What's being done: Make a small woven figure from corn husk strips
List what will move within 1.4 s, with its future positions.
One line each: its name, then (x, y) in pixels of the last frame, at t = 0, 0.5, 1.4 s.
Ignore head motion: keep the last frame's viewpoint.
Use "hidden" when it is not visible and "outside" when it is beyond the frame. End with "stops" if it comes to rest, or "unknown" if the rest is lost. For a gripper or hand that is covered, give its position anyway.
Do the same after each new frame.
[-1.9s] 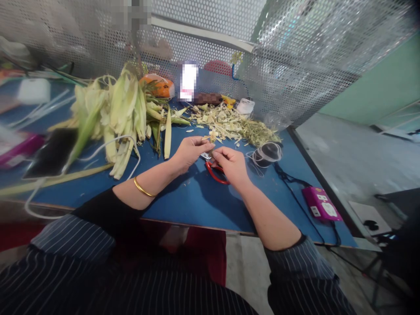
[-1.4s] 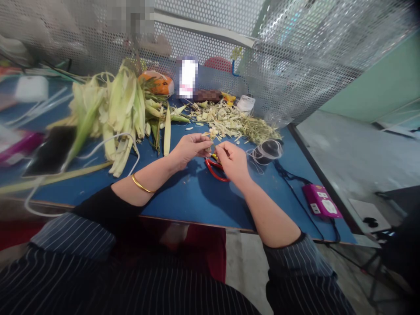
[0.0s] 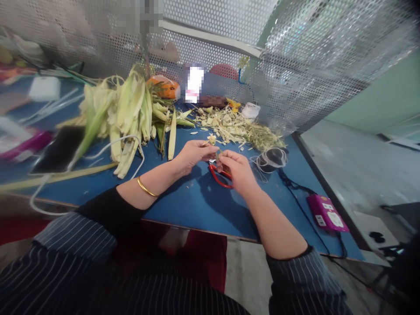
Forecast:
small woven corn husk figure: (212, 141) (216, 142) (220, 148)

